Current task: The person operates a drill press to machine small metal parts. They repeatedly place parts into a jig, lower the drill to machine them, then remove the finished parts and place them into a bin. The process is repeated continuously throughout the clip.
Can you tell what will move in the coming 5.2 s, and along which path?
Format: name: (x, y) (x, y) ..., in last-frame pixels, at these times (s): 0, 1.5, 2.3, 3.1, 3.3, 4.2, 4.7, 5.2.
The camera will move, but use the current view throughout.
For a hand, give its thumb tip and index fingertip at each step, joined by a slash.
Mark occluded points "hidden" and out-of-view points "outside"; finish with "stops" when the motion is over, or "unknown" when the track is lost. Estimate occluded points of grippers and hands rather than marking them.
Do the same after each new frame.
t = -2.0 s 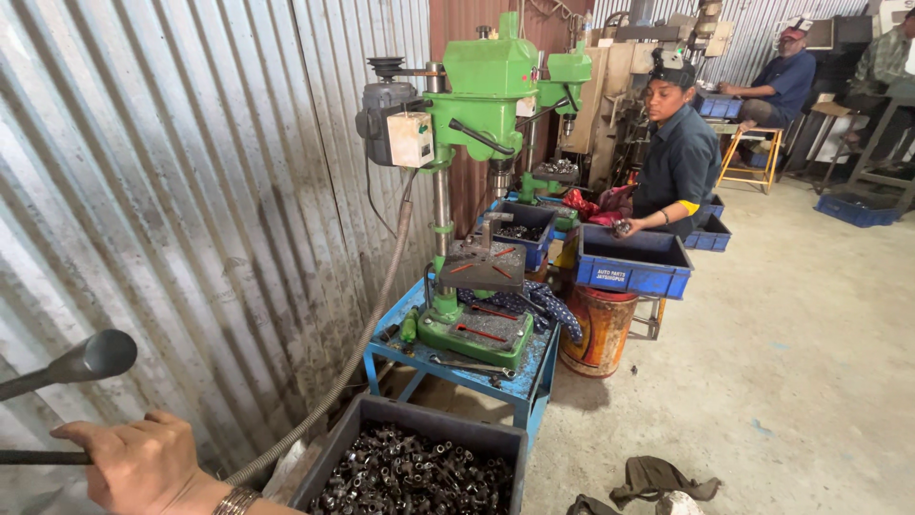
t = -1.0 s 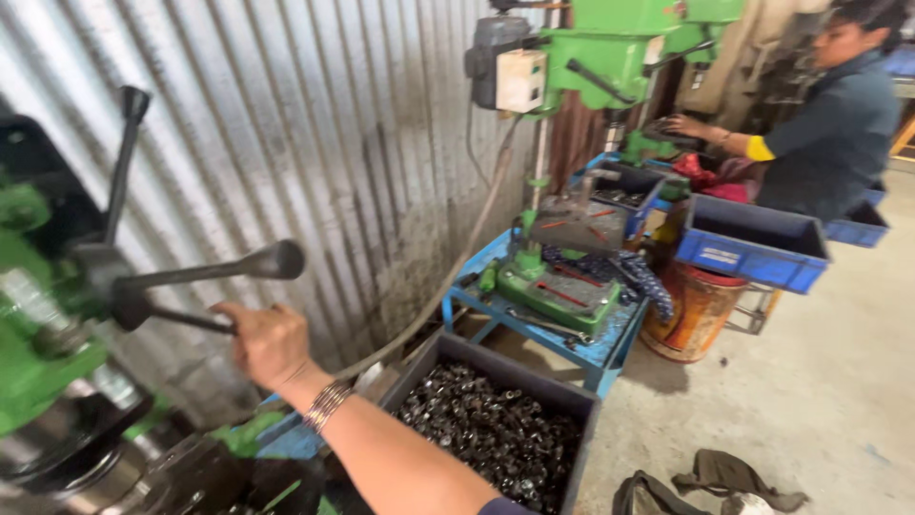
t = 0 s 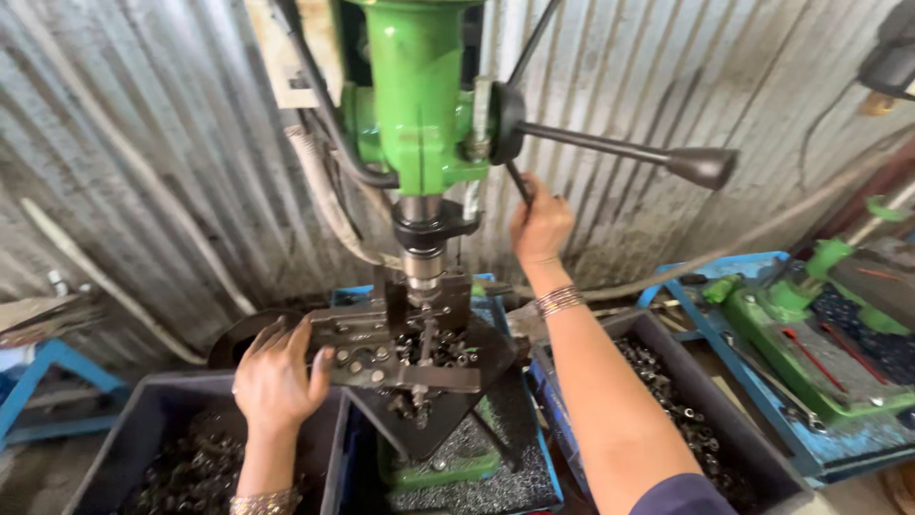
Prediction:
black three-spoke drill press feed handle: (516, 179) (535, 194) stops
flat steel jig clamp lever: (317, 351) (300, 426) (300, 426) (300, 426) (300, 426) (300, 426) (300, 426) (298, 415)
small dark metal part: hidden hidden hidden hidden (447, 350) (434, 325) (422, 297) (422, 295)
left hand: (328, 344)/(306, 314) (381, 313)/(416, 292) (496, 369)/(492, 348) (473, 374)/(465, 350) (480, 371)/(485, 347) (429, 316)/(435, 317) (411, 301)/(400, 301) (293, 373)/(247, 360)
right hand: (526, 202)/(525, 177) (565, 253)/(567, 228) stops

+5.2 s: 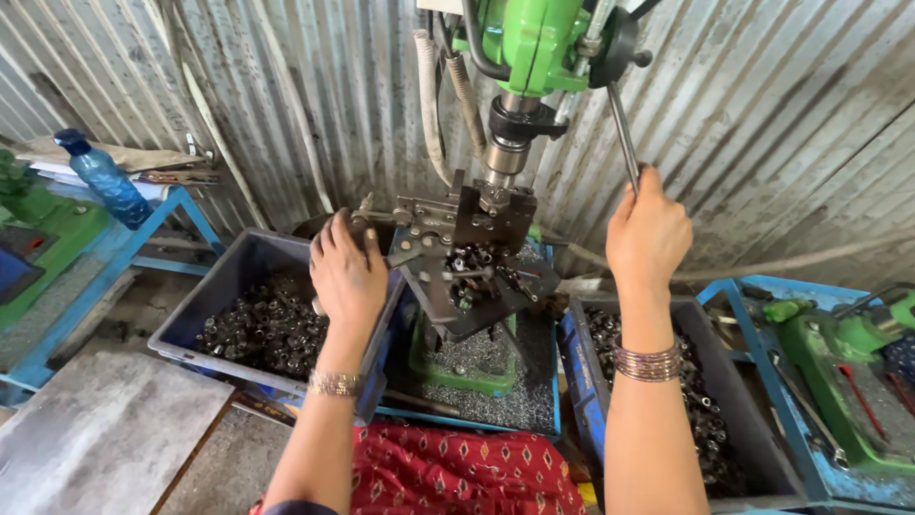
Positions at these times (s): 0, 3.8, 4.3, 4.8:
black three-spoke drill press feed handle: (622, 129) (620, 123) (578, 111) (577, 113)
flat steel jig clamp lever: (369, 272) (383, 244) (362, 238) hidden
left hand: (376, 230)/(345, 210) (404, 225)/(393, 190) (386, 223)/(383, 196) unknown
right hand: (631, 188)/(642, 171) (622, 155)/(628, 133) (602, 159)/(607, 130) (602, 156)/(605, 130)

